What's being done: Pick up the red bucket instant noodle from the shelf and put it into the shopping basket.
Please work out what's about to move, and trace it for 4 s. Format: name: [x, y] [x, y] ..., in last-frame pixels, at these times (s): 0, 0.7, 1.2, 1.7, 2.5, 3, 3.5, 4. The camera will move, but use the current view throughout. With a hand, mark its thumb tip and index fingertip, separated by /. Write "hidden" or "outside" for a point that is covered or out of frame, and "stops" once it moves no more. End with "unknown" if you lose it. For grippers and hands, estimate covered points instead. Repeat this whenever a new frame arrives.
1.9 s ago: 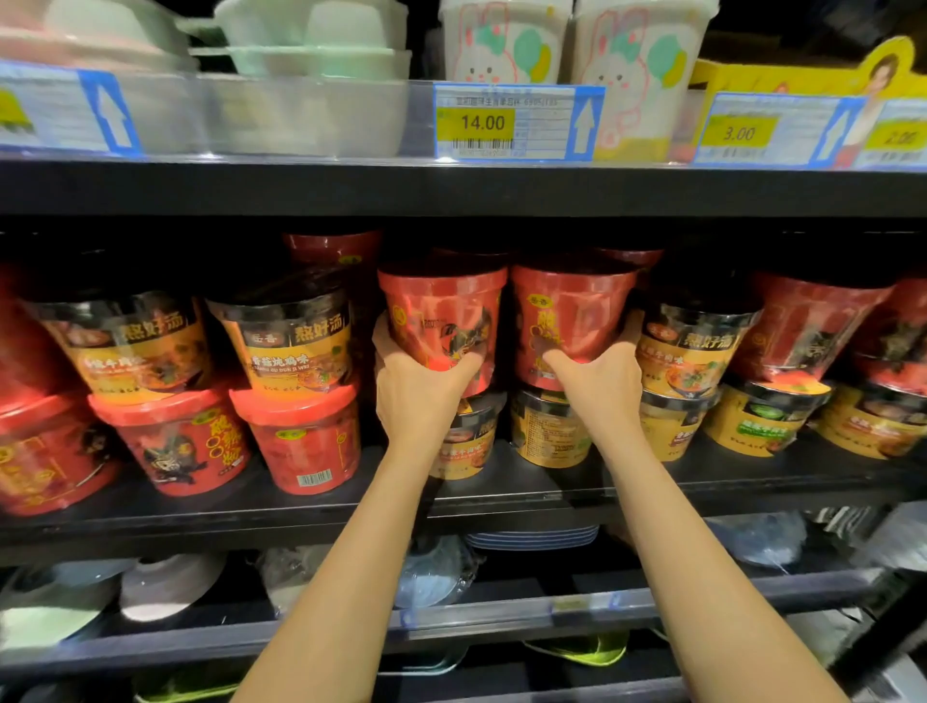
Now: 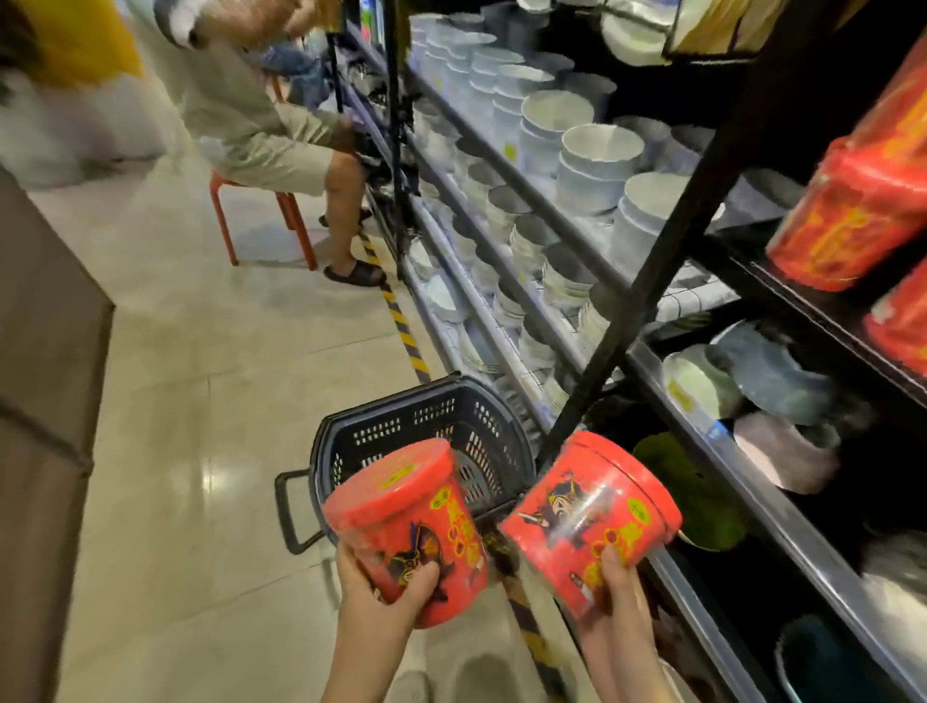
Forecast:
red instant noodle bucket: [410, 533] [404, 418] [417, 451] [419, 470] [418, 470] [418, 457] [418, 457] hidden
red instant noodle bucket: [591, 522] [478, 391] [460, 438] [459, 453] stops
left hand: [440, 577]/[376, 510] [427, 418]/[381, 430] [435, 456]/[400, 457] [434, 480]/[402, 476] [418, 484]/[404, 480] [419, 468]/[406, 458] [438, 415]/[430, 402] [476, 360]/[472, 357]
right hand: [594, 572]/[572, 505] [464, 402]/[483, 401] [448, 456]/[473, 441] [446, 478]/[473, 461] [464, 460]/[473, 455] [459, 456]/[470, 450] [475, 395]/[477, 381] [529, 341]/[540, 314]

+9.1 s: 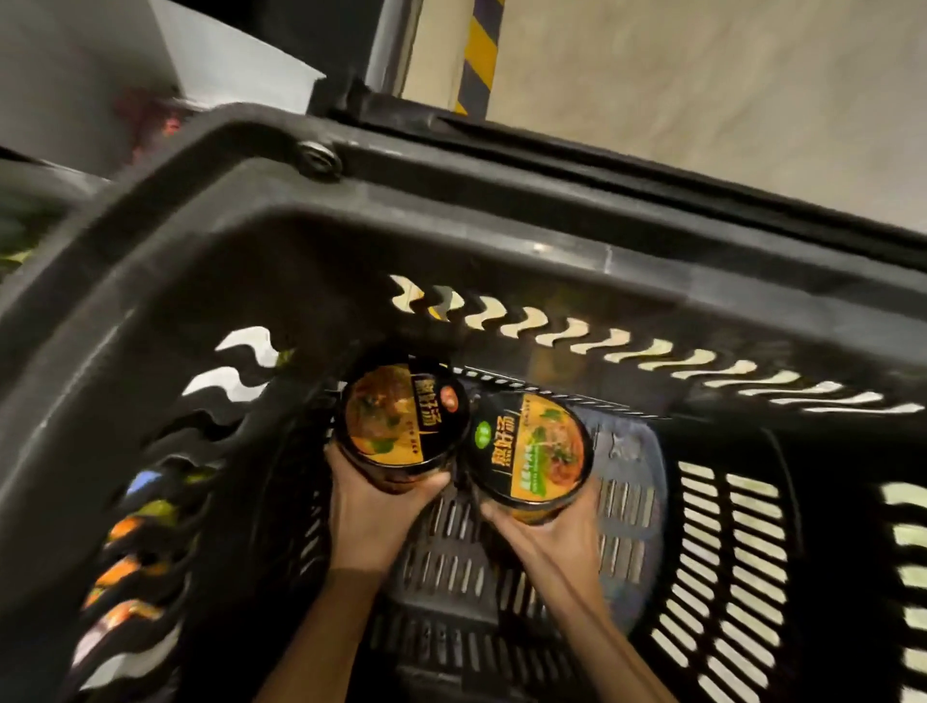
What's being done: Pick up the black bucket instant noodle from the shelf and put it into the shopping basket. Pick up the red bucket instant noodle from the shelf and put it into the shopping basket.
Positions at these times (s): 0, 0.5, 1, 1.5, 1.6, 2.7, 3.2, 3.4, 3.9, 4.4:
black and yellow instant noodle bucket: [401, 420] [394, 464] [394, 462] [393, 433] [399, 425] hidden hidden hidden hidden hidden
black and yellow instant noodle bucket: [529, 454] [537, 505] [543, 465] [531, 453] [529, 452] hidden hidden hidden hidden hidden
left hand: [445, 482]/[358, 425] [425, 539]/[376, 479] [378, 506]/[373, 483] [375, 476]/[370, 453] [382, 469]/[376, 446] unknown
right hand: [472, 509]/[563, 440] [501, 571]/[551, 513] [566, 510]/[569, 496] [555, 493]/[566, 475] [552, 492]/[563, 473] unknown

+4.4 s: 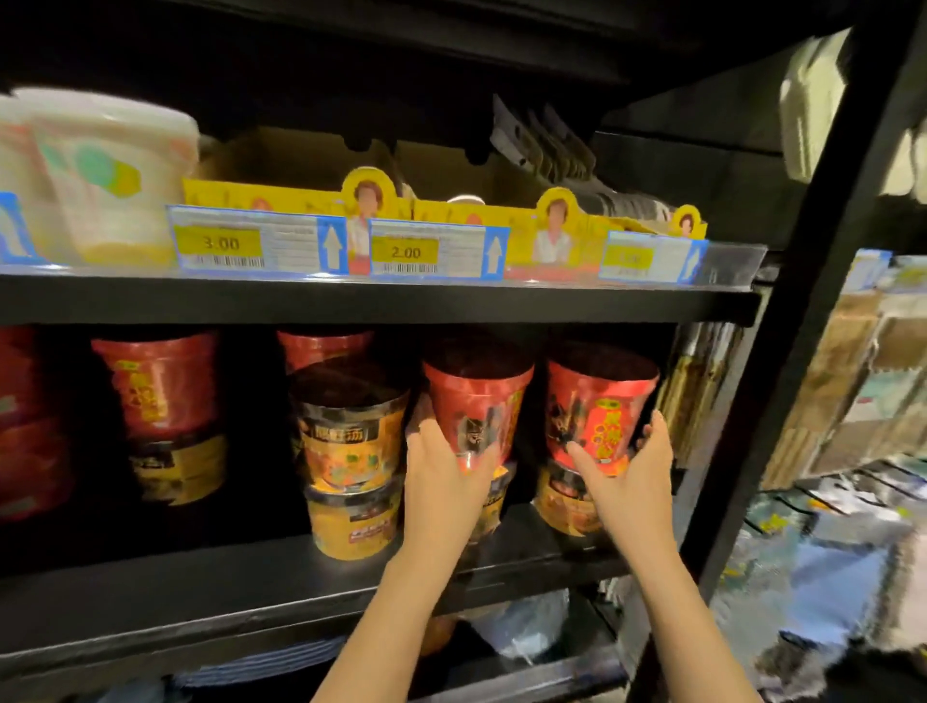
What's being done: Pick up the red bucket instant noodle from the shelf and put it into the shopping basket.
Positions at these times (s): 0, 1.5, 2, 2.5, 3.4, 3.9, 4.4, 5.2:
red instant noodle bucket: [477, 403] outside hidden hidden hidden hidden hidden hidden
red instant noodle bucket: [595, 409] [416, 700] outside hidden hidden outside outside outside
left hand: [495, 441]/[441, 413] outside unknown
right hand: [567, 445]/[650, 404] outside/[395, 687] unknown

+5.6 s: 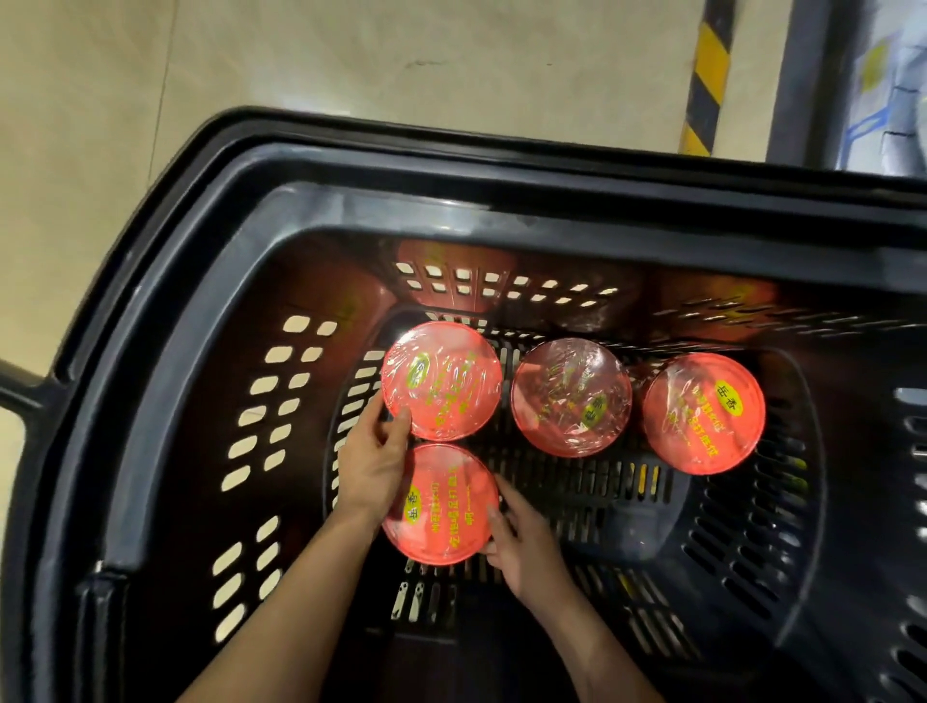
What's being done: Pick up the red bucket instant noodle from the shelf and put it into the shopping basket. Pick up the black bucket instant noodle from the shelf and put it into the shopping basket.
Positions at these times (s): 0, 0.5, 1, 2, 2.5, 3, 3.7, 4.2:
red instant noodle bucket: [442, 381] [457, 399] [457, 399] hidden hidden hidden hidden hidden
left hand: [408, 402]/[401, 384] [442, 492]/[441, 448] unknown
right hand: [476, 499]/[481, 467] [617, 630]/[644, 540] unknown

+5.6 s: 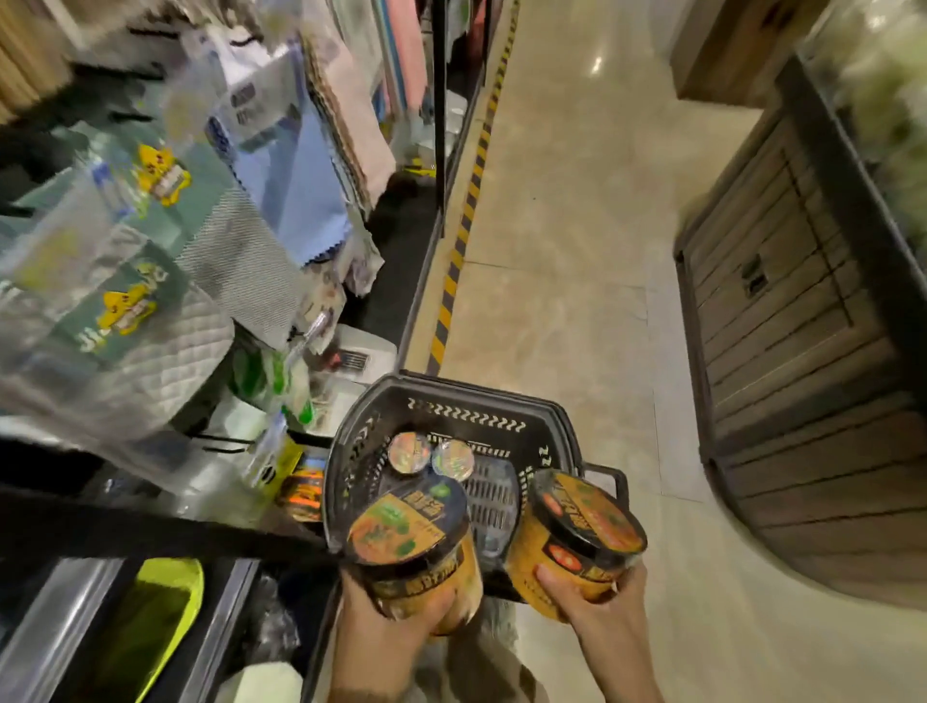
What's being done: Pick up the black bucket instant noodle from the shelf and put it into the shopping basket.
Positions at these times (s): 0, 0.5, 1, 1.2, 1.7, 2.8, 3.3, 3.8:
black and yellow noodle bucket with green label: hidden [447, 465] [451, 495] [450, 501] [454, 513] [484, 520] [499, 527] [496, 485]
black and yellow instant noodle bucket: [575, 542] [518, 468] [502, 481] [503, 480] [504, 497] [501, 475] [500, 476] [497, 449]
right hand: [531, 575]/[600, 531] [497, 476]/[535, 455] [480, 487]/[517, 476] [480, 492]/[519, 475] [484, 516]/[512, 505] [512, 488]/[512, 479] [510, 486]/[511, 483] [509, 466]/[518, 464]

